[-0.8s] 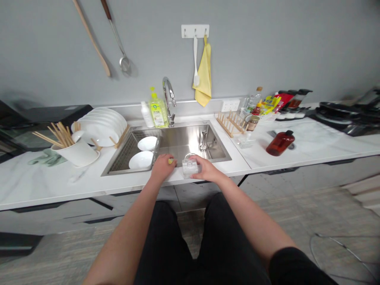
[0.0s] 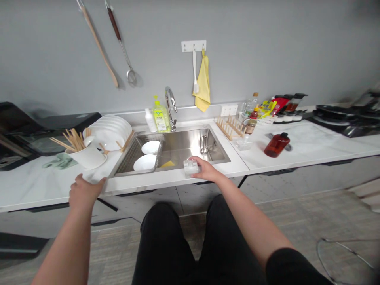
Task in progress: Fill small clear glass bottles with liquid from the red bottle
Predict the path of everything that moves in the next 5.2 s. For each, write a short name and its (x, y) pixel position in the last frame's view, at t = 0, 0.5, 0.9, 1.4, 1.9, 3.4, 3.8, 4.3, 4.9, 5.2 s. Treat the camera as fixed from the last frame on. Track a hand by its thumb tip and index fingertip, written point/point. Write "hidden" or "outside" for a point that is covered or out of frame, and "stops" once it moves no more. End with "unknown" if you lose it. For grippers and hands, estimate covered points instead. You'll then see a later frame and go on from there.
white pump top: (87, 176) (87, 176) (87, 176) (88, 175) (87, 177) (195, 161) hidden hidden hidden hidden
left hand: (108, 176)/(80, 176) (96, 178)/(69, 178) (93, 180)/(68, 177) (100, 180)/(82, 175) (95, 182)/(86, 177) (189, 163)/(193, 163) (194, 163)/(195, 159) stops

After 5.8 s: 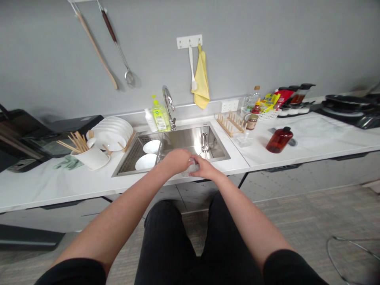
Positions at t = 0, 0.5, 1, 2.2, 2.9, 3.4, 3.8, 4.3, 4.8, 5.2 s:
small clear square bottle: (192, 168) (189, 168) (189, 166) (251, 145) stops
red bottle: (279, 140) (279, 140) (279, 140) (279, 140) (279, 140) (279, 140) (279, 140) (279, 139) (264, 148) (196, 162)
black bottle cap: (287, 129) (287, 129) (287, 129) (287, 129) (287, 129) (287, 129) (287, 129) (286, 129) (276, 137) (195, 152)
left hand: (192, 162)/(189, 160) (188, 164)/(197, 160) (172, 159)/(172, 159) (174, 160)/(172, 164) stops
right hand: (190, 175)/(187, 158) (188, 175)/(186, 157) (189, 175)/(188, 158) (243, 149)/(258, 143) (206, 160)/(210, 163) (202, 160)/(206, 163) (250, 160)/(255, 161) (265, 145)/(287, 138) (251, 153)/(265, 146) (192, 174)/(195, 154)

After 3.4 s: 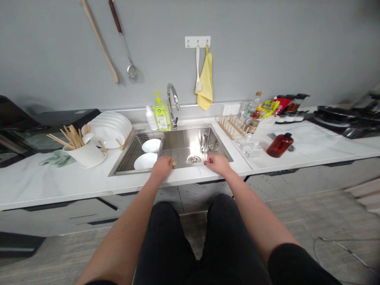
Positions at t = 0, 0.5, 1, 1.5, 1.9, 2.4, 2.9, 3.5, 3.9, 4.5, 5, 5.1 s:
red bottle: (280, 146) (280, 146) (279, 145) (268, 152) (201, 164) (197, 164) stops
black bottle cap: (289, 135) (289, 135) (287, 135) (281, 143) (201, 153) (196, 155) stops
left hand: (172, 159)/(172, 165) (175, 160)/(173, 164) (175, 160)/(173, 164) (175, 160)/(173, 164) (175, 161)/(173, 165) (177, 158)/(179, 155) (201, 153)/(203, 150) (197, 156)/(200, 153) (203, 155)/(205, 153) (203, 154)/(206, 154) (200, 155)/(207, 151) (200, 154)/(203, 149)
right hand: (205, 162)/(209, 164) (254, 163)/(257, 165) (266, 149)/(286, 144) (254, 156)/(267, 150) (197, 175)/(199, 155) (194, 178)/(194, 156) stops

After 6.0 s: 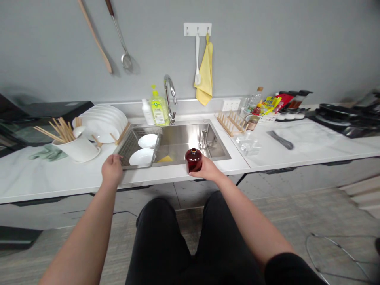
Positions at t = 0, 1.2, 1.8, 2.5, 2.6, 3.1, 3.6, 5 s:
small clear square bottle: (251, 147) (251, 147) (251, 147) (251, 147) (251, 147) (251, 147) (250, 146) (191, 223)
black bottle cap: hidden (91, 160) (98, 162) (98, 161) (99, 161) (99, 161) (96, 162) (80, 177)
left hand: (117, 155)/(121, 159) (101, 157)/(94, 160) (108, 162)/(102, 164) (106, 163)/(102, 164) (106, 163)/(102, 163) (109, 161)/(100, 161) (106, 161)/(100, 163) (190, 228)/(196, 212)
right hand: (190, 174)/(190, 157) (189, 175)/(191, 158) (190, 176)/(190, 159) (193, 181)/(194, 151) (197, 180)/(202, 147) (257, 144)/(267, 141) (242, 147)/(257, 144) (186, 248)/(185, 205)

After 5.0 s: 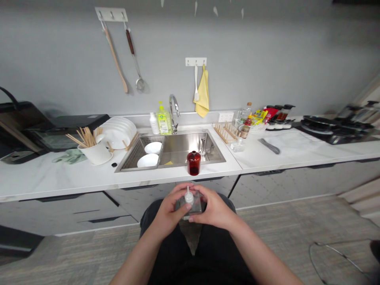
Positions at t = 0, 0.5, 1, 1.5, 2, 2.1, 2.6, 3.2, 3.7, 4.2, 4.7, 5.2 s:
white pump top: (189, 196) (190, 194) (189, 196) (193, 193) (189, 197) (190, 197) (189, 196) (183, 189) (186, 190) stops
left hand: (191, 204)/(195, 194) (191, 199)/(184, 181) (194, 201)/(189, 182) (190, 197)/(185, 180) (195, 202)/(190, 184) (195, 203)/(191, 183) (192, 204)/(191, 184) (185, 195)/(184, 184) (188, 194)/(188, 183) (189, 195)/(188, 183) (189, 194)/(190, 183) (190, 192)/(187, 178)

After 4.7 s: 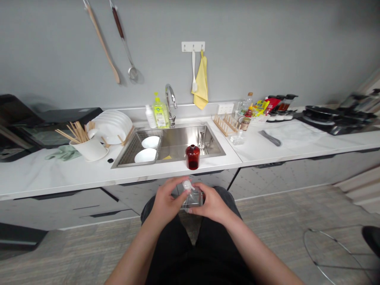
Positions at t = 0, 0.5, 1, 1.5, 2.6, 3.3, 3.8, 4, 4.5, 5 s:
small clear square bottle: (192, 198) (193, 197) (194, 196) (195, 193) (199, 185) (198, 185) (190, 185) (186, 188) (170, 183) (165, 165)
white pump top: (187, 185) (187, 184) (187, 183) (179, 184) (101, 164) (105, 162) stops
left hand: (188, 190)/(189, 179) (189, 188)/(186, 174) (190, 188)/(187, 174) (182, 187)/(181, 179) (105, 165)/(100, 164) (112, 162)/(101, 159) (188, 198)/(182, 178) (189, 201)/(180, 178) (174, 193)/(165, 173) (171, 172)/(161, 156)
right hand: (189, 213)/(190, 189) (189, 210)/(191, 188) (191, 208)/(193, 186) (193, 204)/(193, 182) (197, 193)/(197, 177) (196, 195)/(196, 176) (188, 196)/(189, 174) (183, 204)/(184, 178) (194, 165)/(204, 142) (189, 157)/(193, 139)

